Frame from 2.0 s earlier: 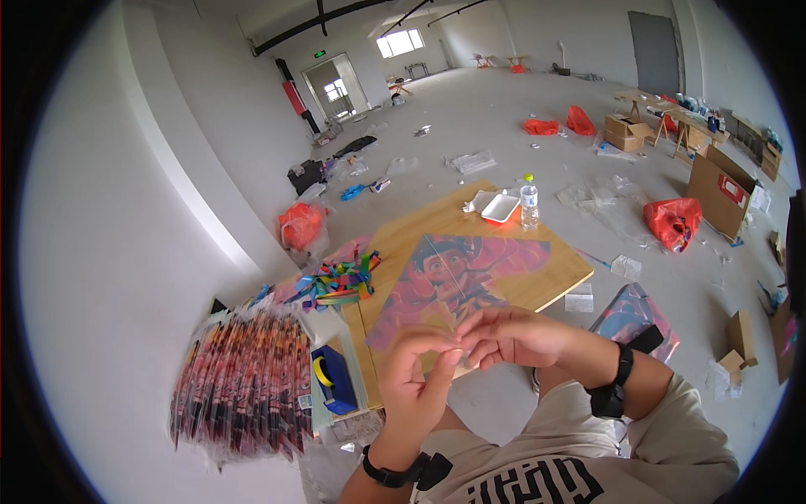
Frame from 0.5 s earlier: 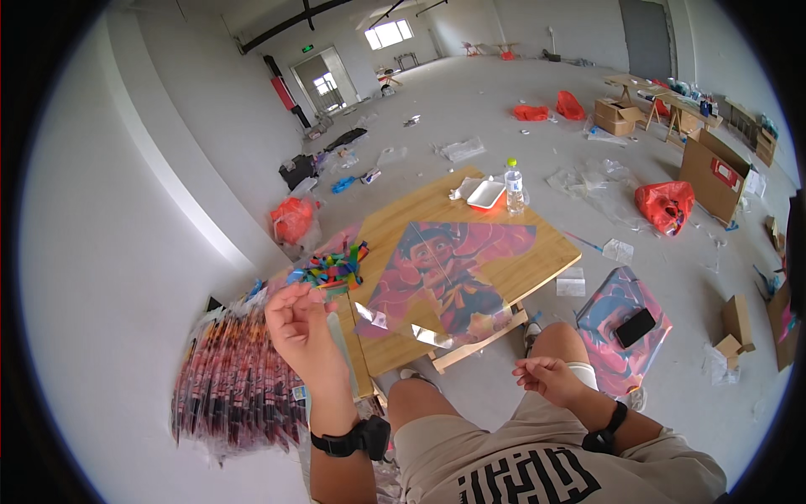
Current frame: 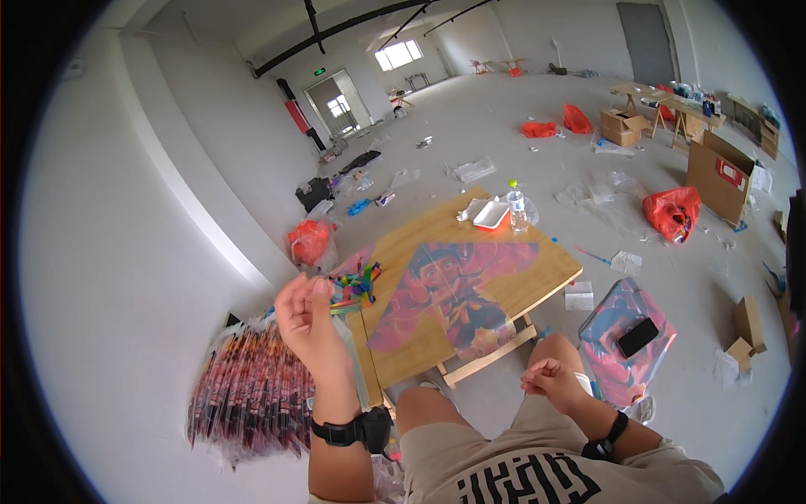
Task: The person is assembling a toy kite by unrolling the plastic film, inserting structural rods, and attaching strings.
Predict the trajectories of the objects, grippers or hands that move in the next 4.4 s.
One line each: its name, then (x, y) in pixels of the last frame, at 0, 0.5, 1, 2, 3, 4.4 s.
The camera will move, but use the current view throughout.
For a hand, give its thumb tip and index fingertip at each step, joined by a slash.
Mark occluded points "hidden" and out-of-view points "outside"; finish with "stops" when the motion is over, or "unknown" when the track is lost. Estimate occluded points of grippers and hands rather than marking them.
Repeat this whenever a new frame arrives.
strip of clear tape: (422, 335) (439, 286) (439, 266) (441, 283) stops
left hand: (319, 286)/(303, 277) (373, 222)/(369, 219) (393, 212)/(392, 213) (413, 247)/(411, 250) stops
right hand: (532, 374)/(530, 369) (528, 373)/(527, 375) (502, 346)/(502, 342) (478, 308)/(467, 313) (478, 309)/(467, 315) (475, 315)/(463, 317)

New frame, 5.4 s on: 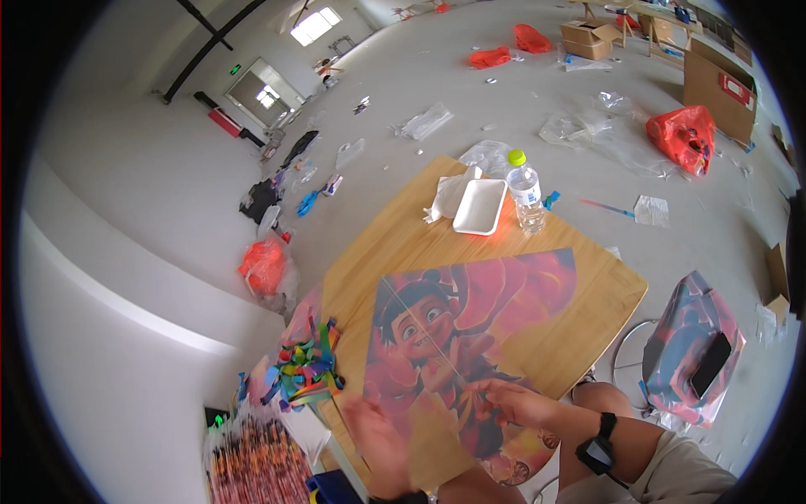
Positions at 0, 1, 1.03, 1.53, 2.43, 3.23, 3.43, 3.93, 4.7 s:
left hand: (360, 407)/(355, 397) (472, 386)/(460, 366) stops
right hand: (487, 397)/(467, 391) (502, 380)/(484, 382) (502, 381)/(484, 382) (515, 371)/(498, 386) (510, 369)/(483, 380) (507, 373)/(478, 383) stops

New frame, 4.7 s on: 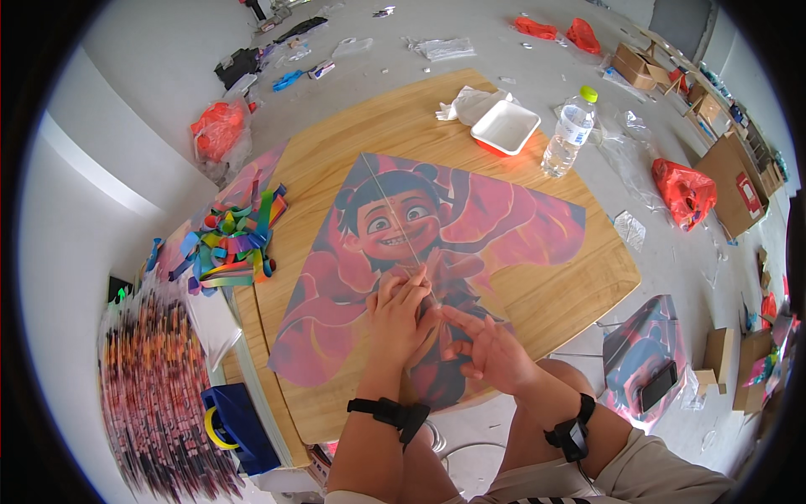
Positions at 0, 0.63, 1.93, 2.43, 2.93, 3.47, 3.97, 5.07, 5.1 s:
left hand: (437, 312)/(426, 291) (435, 308)/(422, 271) (425, 286)/(415, 268) (432, 301)/(416, 269) (433, 308)/(415, 266) (443, 328)/(421, 280) (462, 348)/(442, 310) (493, 347)/(462, 307) (494, 347)/(462, 306)
right hand: (490, 314)/(447, 312) (490, 316)/(452, 311) (479, 319)/(446, 313) (480, 318)/(444, 313) (483, 316)/(446, 313) (491, 311)/(461, 307) (504, 313)/(481, 311) (374, 184)/(381, 154) (374, 185)/(381, 155)

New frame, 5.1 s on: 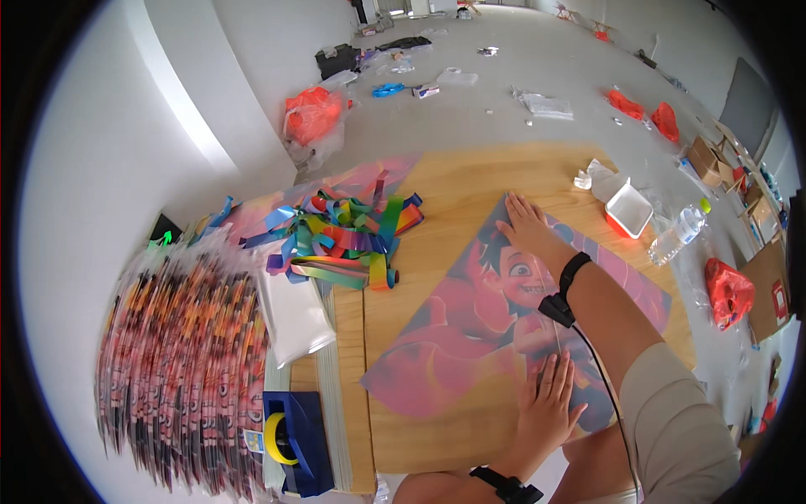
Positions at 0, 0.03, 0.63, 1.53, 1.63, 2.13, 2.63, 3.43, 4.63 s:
printed cartoon kite film: (534, 296) (534, 296) (534, 296) (534, 296) (534, 296) (536, 303) (546, 306) (553, 294) (654, 503)
thin kite rod: (539, 277) (539, 277) (539, 277) (539, 277) (539, 277) (537, 280) (547, 288) hidden (686, 470)
left hand: (586, 402)/(570, 362) (586, 402)/(570, 362) (587, 415)/(575, 375) (557, 445)/(562, 396) (551, 448)/(555, 396) (514, 422)/(503, 412) (523, 399)/(520, 390) (517, 289)/(553, 298) unknown
right hand: (500, 226)/(510, 199) (499, 226)/(509, 199) (512, 275)/(524, 240) (539, 371)/(546, 339) (546, 383)/(549, 356) (618, 458)/(607, 451) (619, 487)/(605, 491) (608, 481)/(597, 482) (673, 493)/(665, 478)

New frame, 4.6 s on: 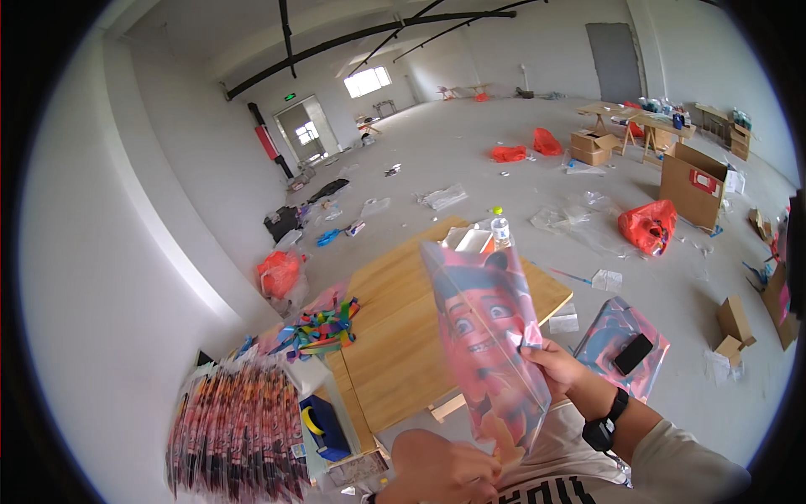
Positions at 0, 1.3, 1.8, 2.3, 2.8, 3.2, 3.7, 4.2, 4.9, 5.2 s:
printed cartoon kite film: (487, 353) (457, 414) (482, 392) (485, 420) (471, 432) stops
left hand: (491, 476)/(483, 476) (404, 358)/(391, 374) (453, 382)/(434, 370) (436, 385)/(430, 389) (415, 388)/(421, 395) (422, 398)/(418, 396) (421, 400)/(419, 394) (427, 404)/(418, 403) (425, 397)/(421, 398) (417, 388)/(419, 382)
right hand: (523, 350)/(509, 346) (495, 376)/(486, 343) (467, 370)/(458, 365) (457, 399)/(460, 391) (455, 407)/(458, 401) stops

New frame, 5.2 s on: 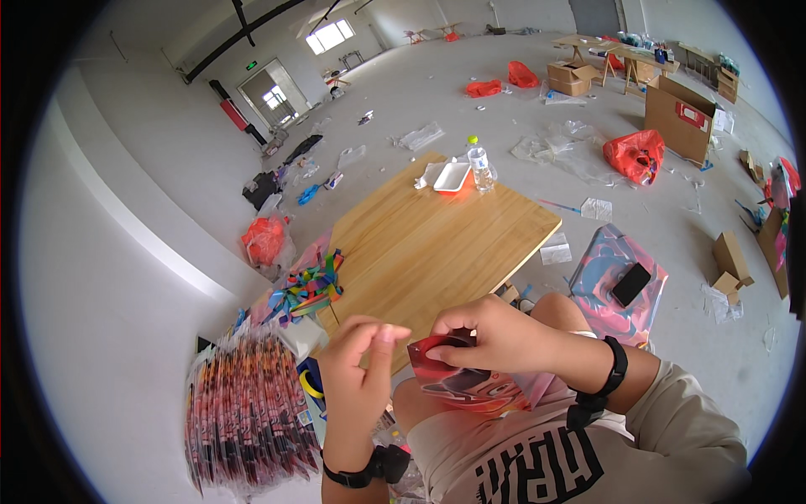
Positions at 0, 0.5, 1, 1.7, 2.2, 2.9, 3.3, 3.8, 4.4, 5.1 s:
printed cartoon kite film: (469, 381) (476, 399) (426, 352) (402, 312) (419, 302) (429, 290) (433, 287) (430, 283) (429, 273) (430, 271)
thin kite rod: hidden hidden hidden (362, 270) (398, 276) (425, 267) (423, 266) (421, 266) (419, 260) (419, 258)
left hand: (396, 337)/(398, 330) (437, 397)/(447, 389) (322, 266)/(309, 260) (300, 215)/(297, 214) (372, 260)/(360, 240) (457, 327)/(443, 309) (464, 320)/(448, 303) (463, 315)/(446, 301) (425, 348)/(407, 334) (470, 313)/(455, 293)
right hand: (439, 356)/(441, 348) (444, 392)/(433, 392) (542, 266)/(520, 251) (509, 352)/(496, 336) (495, 298)/(484, 305) (518, 267)/(509, 271) (502, 297)/(500, 301) (503, 293)/(497, 287) (490, 307)/(479, 294) (502, 301)/(493, 291)

